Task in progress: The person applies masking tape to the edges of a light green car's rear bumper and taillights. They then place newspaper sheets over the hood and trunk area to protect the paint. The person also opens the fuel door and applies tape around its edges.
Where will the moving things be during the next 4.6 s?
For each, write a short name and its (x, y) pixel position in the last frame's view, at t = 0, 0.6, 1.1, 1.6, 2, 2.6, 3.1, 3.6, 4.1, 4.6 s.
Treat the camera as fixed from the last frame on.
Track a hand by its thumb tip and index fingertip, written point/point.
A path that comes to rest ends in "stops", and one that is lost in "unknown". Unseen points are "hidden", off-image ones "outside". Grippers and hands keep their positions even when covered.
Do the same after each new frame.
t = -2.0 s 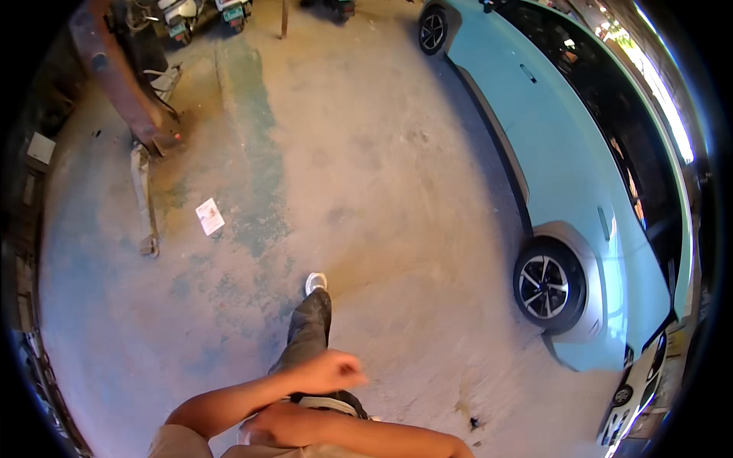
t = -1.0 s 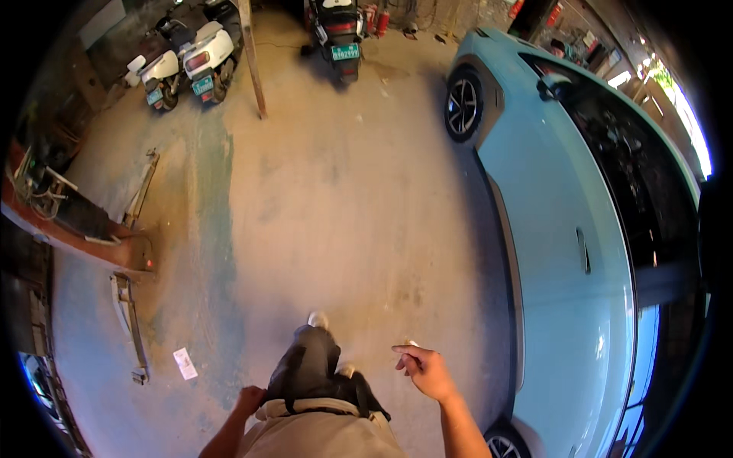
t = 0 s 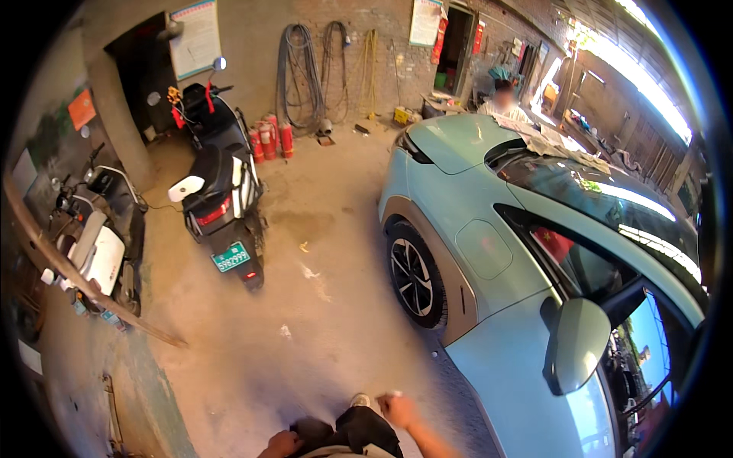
roll of yellow masking tape: (396, 395) (372, 250) (406, 138) (433, 124) (438, 128) (433, 125) (441, 133) (431, 138) (420, 144) (399, 129)
left hand: (299, 441)/(292, 441) (308, 326)/(299, 330) (297, 248)/(292, 257) (275, 232)/(273, 235) (287, 246)/(295, 255) (308, 197)/(305, 201) (294, 186)/(293, 188) (313, 162)/(309, 164) (333, 136)/(330, 136) (348, 111)/(344, 112)
right hand: (381, 404)/(377, 401) (365, 257)/(360, 252) (400, 146)/(399, 139) (427, 135)/(429, 126) (432, 137)/(434, 129) (426, 137)/(429, 128) (432, 143)/(438, 138) (427, 153)/(432, 148) (405, 154)/(418, 147) (388, 131)/(398, 130)

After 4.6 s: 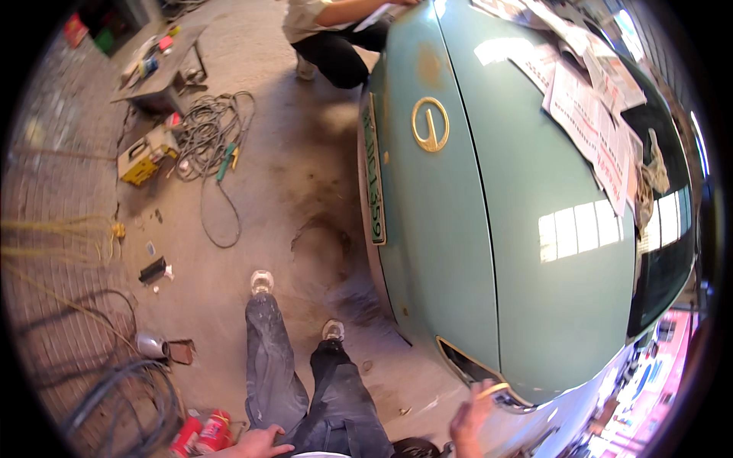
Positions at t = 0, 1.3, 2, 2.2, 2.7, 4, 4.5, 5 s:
roll of yellow masking tape: (494, 392) (342, 325) (347, 330) (348, 328) (352, 325) hidden (406, 363) (463, 379)
left hand: (289, 444)/(278, 444) (379, 282)/(383, 279) (391, 279)/(393, 279) (389, 270)/(393, 270) (384, 235)/(386, 238) (393, 272)/(394, 278) (394, 310)/(396, 304) (387, 309)/(389, 305)
right hand: (467, 404)/(476, 386) (326, 325)/(326, 323) (331, 331)/(334, 330) (334, 328)/(337, 327) (338, 325)/(341, 324) (341, 315)/(345, 311) (393, 344)/(410, 353) (453, 337)/(484, 372)

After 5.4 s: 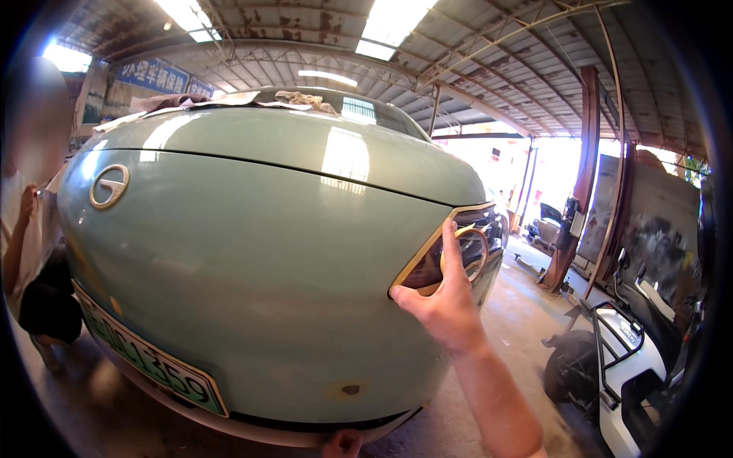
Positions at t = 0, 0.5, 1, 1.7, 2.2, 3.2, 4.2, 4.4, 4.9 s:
roll of yellow masking tape: (466, 255) (464, 254) (468, 251) (471, 245) (460, 258) (472, 261) (462, 263) (464, 264) (477, 311)
left hand: (360, 439)/(354, 433) (359, 439)/(352, 433) (351, 439)/(346, 432) (364, 408)/(356, 375) (386, 355)/(376, 307) (437, 418)/(396, 346) (437, 379)/(369, 314) (420, 385)/(370, 317) (406, 359)/(390, 304)
right hand: (395, 287)/(449, 223) (398, 285)/(449, 226) (404, 290)/(456, 222) (434, 280)/(443, 244) (434, 292)/(425, 266) (456, 292)/(449, 266) (443, 290)/(428, 266) (449, 295)/(434, 270) (468, 348)/(448, 335)

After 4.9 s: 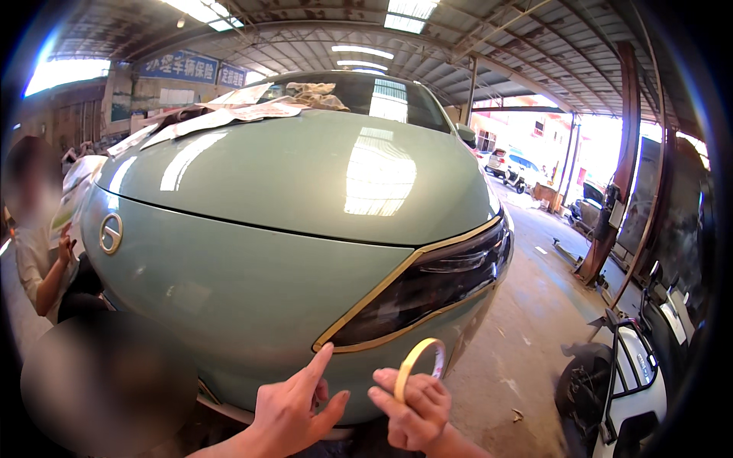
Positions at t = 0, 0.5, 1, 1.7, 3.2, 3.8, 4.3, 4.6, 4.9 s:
roll of yellow masking tape: (420, 370) (487, 251) (481, 221) (484, 223) (483, 223) (482, 225) stops
left hand: (342, 398)/(328, 348) (374, 362)/(357, 308) (394, 333)/(371, 286) (390, 328)/(376, 283) (389, 337)/(375, 281) (325, 411)/(316, 335) (295, 376)/(311, 350) (330, 353)/(332, 355) (344, 346)/(352, 348)
right hand: (398, 406)/(378, 390) (469, 275)/(461, 250) (460, 242)/(457, 212) (463, 243)/(458, 213) (462, 241)/(460, 214) (465, 243)/(460, 214) (461, 239)/(457, 214) (457, 239)/(456, 213) (450, 238)/(453, 211)

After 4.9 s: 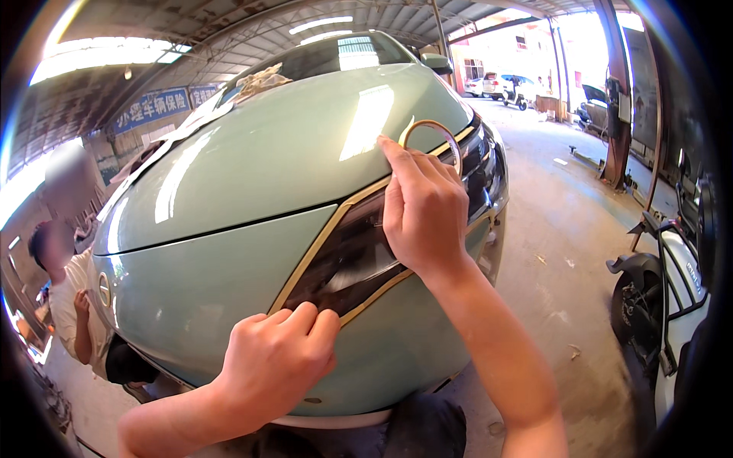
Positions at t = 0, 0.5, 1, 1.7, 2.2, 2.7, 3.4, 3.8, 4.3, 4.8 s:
roll of yellow masking tape: (431, 150) (477, 338) (439, 362) (429, 359) (501, 279) (533, 218) (534, 205) (486, 204) (372, 273) (347, 282)
left hand: (305, 339)/(305, 342) (328, 320)/(328, 313) (393, 266)/(390, 254) (454, 219)/(452, 209) (343, 277)/(352, 231) (354, 281)/(356, 223) (358, 281)/(362, 232) (284, 271)/(288, 229) (207, 261)/(191, 221) (220, 259)/(201, 224)
right hand: (397, 176)/(388, 141) (435, 350)/(467, 319) (396, 379)/(423, 354) (383, 378)/(413, 351) (473, 283)/(494, 259) (495, 225)/(525, 194) (500, 225)/(505, 190) (439, 258)/(430, 210) (348, 319)/(313, 319) (338, 331)/(306, 333)

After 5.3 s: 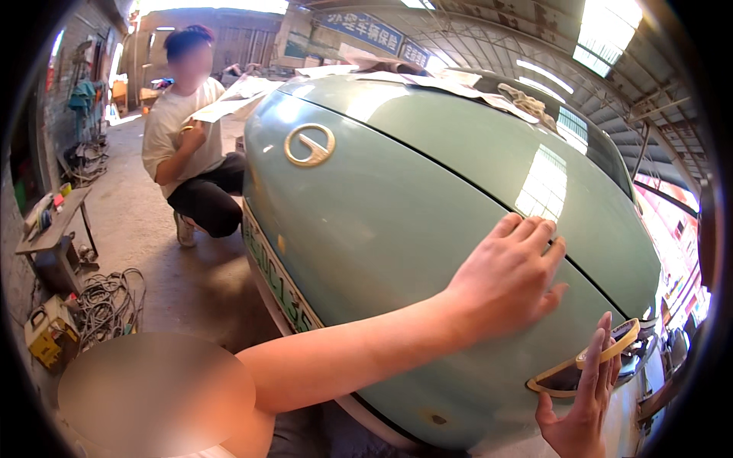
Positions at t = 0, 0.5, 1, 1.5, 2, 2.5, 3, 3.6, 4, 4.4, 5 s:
roll of yellow masking tape: (609, 345) (612, 330) (616, 345) (677, 230) (581, 131) (569, 170) (571, 179) (573, 183) (554, 169) (452, 108) (444, 105)
left hand: (559, 286)/(557, 239) (556, 284)/(552, 241) (554, 285)/(554, 242) (547, 285)/(546, 241) (549, 317)/(556, 249) (557, 326)/(558, 266) (123, 448)/(111, 437) (220, 328)/(214, 332) (156, 305)/(151, 315) (134, 249)/(130, 259) (152, 248)/(149, 260)
right hand: (550, 390)/(599, 329) (541, 391)/(603, 300) (533, 382)/(608, 309) (622, 255)/(661, 197) (562, 159)/(560, 122) (550, 192)/(549, 168) (550, 202)/(549, 179) (552, 208)/(549, 186) (533, 185)/(540, 177) (431, 128)/(442, 112) (416, 124)/(428, 113)

